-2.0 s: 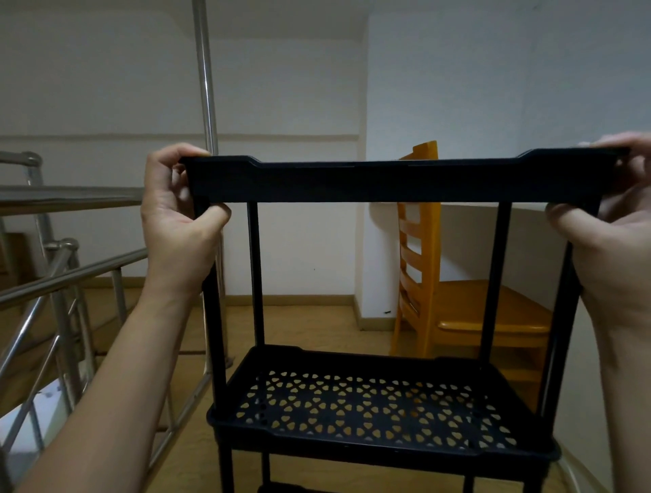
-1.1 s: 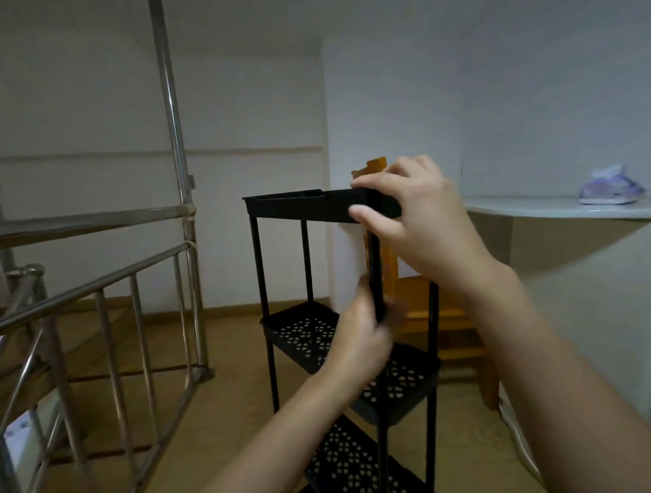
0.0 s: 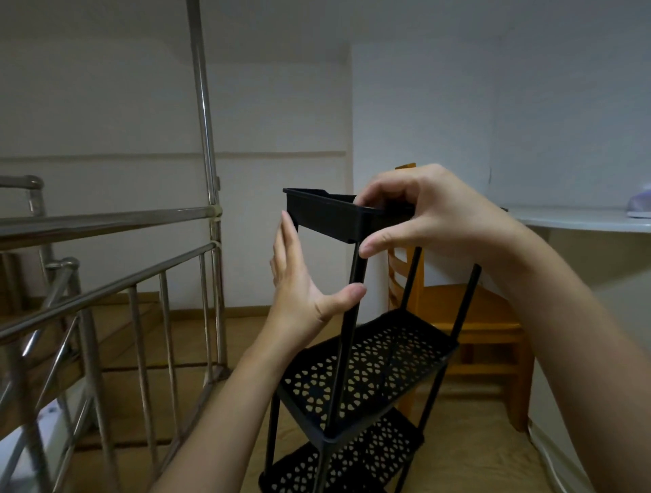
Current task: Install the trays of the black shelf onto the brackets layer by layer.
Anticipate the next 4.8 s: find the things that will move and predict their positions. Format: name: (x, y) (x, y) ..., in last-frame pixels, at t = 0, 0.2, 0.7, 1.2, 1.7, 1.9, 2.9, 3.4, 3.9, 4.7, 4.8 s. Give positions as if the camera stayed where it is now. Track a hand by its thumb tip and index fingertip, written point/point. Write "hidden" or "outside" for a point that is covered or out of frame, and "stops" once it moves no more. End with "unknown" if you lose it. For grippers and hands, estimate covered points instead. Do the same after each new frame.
black tiered shelf cart: (366, 356) (376, 353) (404, 358) (384, 348) (384, 343) (385, 339) (381, 331) (380, 334) (381, 344) (379, 355) (377, 356)
left hand: (373, 292)/(284, 204) (363, 266)/(289, 201) (342, 240)/(310, 187) (280, 232)/(269, 198) (267, 231)/(263, 199) (269, 227)/(264, 198) (277, 239)/(266, 202) (274, 234)/(269, 204) (256, 195)/(279, 213) (264, 192)/(268, 240) (258, 190)/(267, 240)
right hand: (354, 247)/(345, 214) (346, 227)/(336, 188) (321, 220)/(322, 203) (481, 227)/(466, 189) (500, 239)/(487, 202) (502, 238)/(486, 202) (476, 233)/(490, 195) (478, 232)/(490, 199) (504, 180)/(500, 186) (502, 187)/(467, 213) (502, 184)/(469, 212)

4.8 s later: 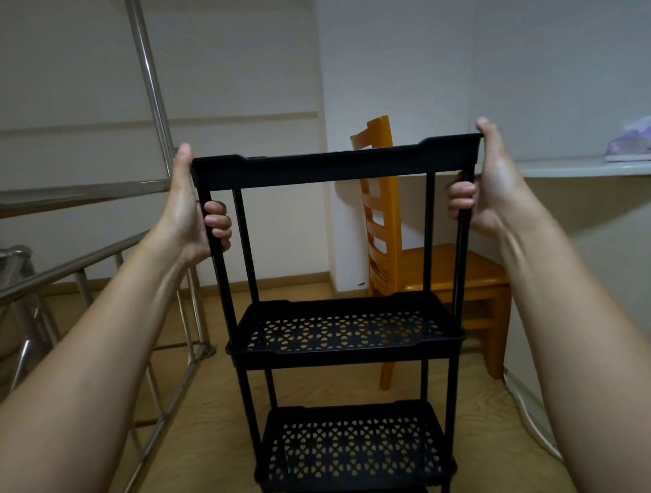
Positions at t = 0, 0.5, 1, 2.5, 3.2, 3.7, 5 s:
black tiered shelf cart: (344, 327) (344, 330) (346, 327) (352, 338) (358, 330) (363, 329) (333, 343)
left hand: (186, 143)/(205, 205) (189, 143)/(208, 206) (199, 152)/(204, 200) (345, 143)/(318, 174) (303, 131)/(321, 200) (332, 138)/(362, 178) (229, 307)/(206, 302)
right hand: (479, 120)/(443, 159) (471, 126)/(449, 165) (469, 131)/(454, 155) (374, 178)/(361, 191) (417, 116)/(394, 166) (416, 139)/(406, 161) (410, 267)/(430, 221)

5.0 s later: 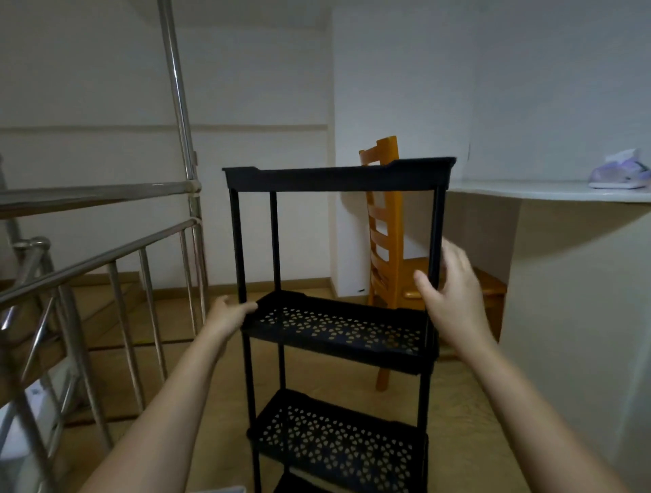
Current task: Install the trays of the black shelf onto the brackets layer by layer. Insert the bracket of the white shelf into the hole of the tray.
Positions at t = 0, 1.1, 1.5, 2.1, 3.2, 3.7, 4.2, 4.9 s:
black tiered shelf cart: (341, 335) (404, 303) (377, 409) stops
left hand: (255, 297)/(232, 293) (358, 296)/(344, 310) (291, 423)/(288, 442) outside outside outside outside outside
right hand: (414, 268)/(431, 232) (427, 366)/(426, 369) (374, 450)/(387, 465) outside outside outside outside outside

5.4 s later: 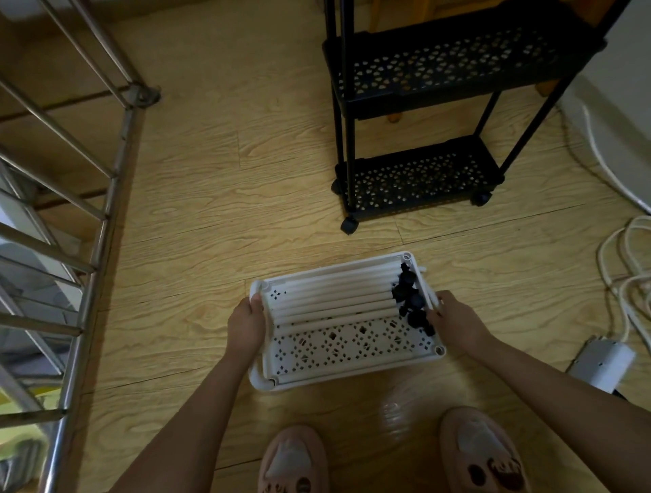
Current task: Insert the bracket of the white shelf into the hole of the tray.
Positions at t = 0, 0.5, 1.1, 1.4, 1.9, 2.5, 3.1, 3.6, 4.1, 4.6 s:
white tray with rods and casters: (350, 320) (350, 319) (349, 319) (350, 318) (350, 317) (352, 316) (354, 314) (359, 311) stops
white U-shaped handle bracket: (255, 337) (260, 337) (258, 325) (257, 329) (263, 326) (265, 324) (268, 320) (273, 315) stops
left hand: (253, 293)/(264, 314) (258, 292)/(267, 311) (273, 337)/(265, 346) (275, 360)/(270, 367) (278, 353)/(270, 361) (281, 343)/(271, 347) (278, 333)/(274, 345) (295, 328)/(287, 339) (280, 338)/(286, 347) (305, 364)/(296, 353)
right hand: (426, 311)/(434, 304) (426, 309)/(430, 304) (426, 309)/(433, 304) (426, 312)/(433, 305) (428, 313)/(434, 312) (430, 312)/(436, 312) (433, 311)/(440, 313) (437, 312)/(443, 315) (440, 320)/(448, 314) (439, 313)/(447, 314)

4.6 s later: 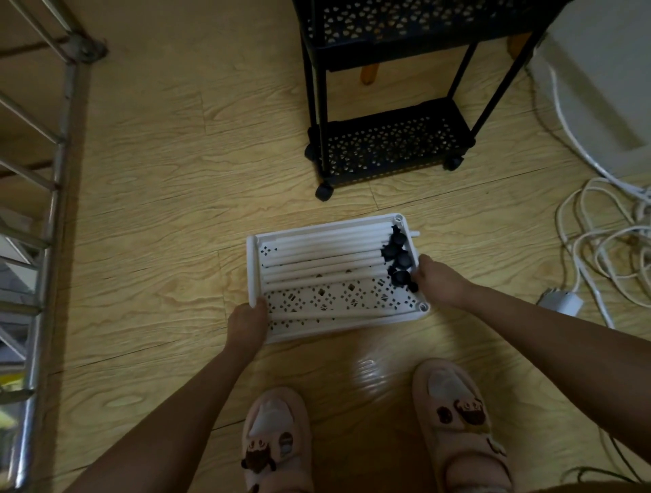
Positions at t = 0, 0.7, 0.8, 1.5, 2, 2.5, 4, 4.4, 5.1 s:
white tray with rods and casters: (338, 278) (361, 310) stops
white U-shaped handle bracket: (252, 285) (277, 332) stops
white U-shaped handle bracket: (416, 263) (438, 280) (438, 279) (474, 262) (454, 273) (449, 273) (447, 271) (442, 273) (442, 277)
left hand: (284, 330)/(274, 320) (267, 269)/(267, 281) (269, 269)/(270, 273) (268, 272)/(271, 276) (270, 274)/(273, 278) (268, 273)/(270, 275) stops
right hand: (413, 274)/(420, 274) (436, 306)/(438, 289) (437, 306)/(439, 288) (477, 266)/(462, 271) (454, 278)/(452, 286) (447, 274)/(455, 287) (440, 274)/(449, 280) (439, 280)/(443, 287) (436, 276)/(444, 285)

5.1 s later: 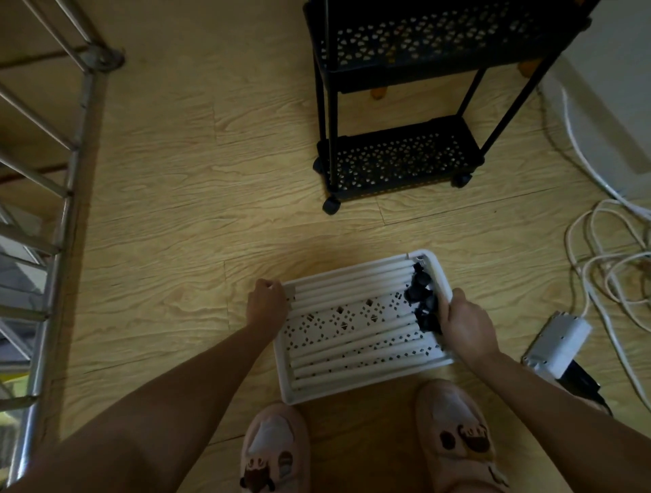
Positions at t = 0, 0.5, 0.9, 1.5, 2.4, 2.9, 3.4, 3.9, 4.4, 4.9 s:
white tray with rods and casters: (364, 325) (367, 326) (367, 326) (366, 327) (376, 328) (375, 340) (376, 339) (372, 336) (364, 274) (352, 249)
white U-shaped handle bracket: (280, 346) (281, 346) (282, 347) (282, 348) (284, 338) (282, 352) (283, 352) (279, 351) (273, 279) (264, 255)
white U-shaped handle bracket: (448, 297) (453, 303) (452, 305) (450, 305) (466, 319) (464, 326) (464, 324) (462, 320) (457, 270) (440, 223)
left hand: (275, 283)/(272, 287) (274, 281)/(272, 286) (274, 281)/(272, 285) (275, 281)/(272, 284) (310, 269)/(295, 284) (269, 290)/(272, 293) (288, 282)/(292, 294) (283, 271)/(282, 289) (294, 268)/(297, 294) (280, 235)/(282, 259)
right hand: (441, 296)/(450, 306) (427, 250)/(428, 249) (425, 249)/(426, 253) (419, 257)/(422, 252) (435, 258)/(439, 260) (430, 270)/(435, 269) (432, 275)/(438, 280) (433, 263)/(434, 261) (435, 195)/(433, 211) (419, 223)/(424, 246)

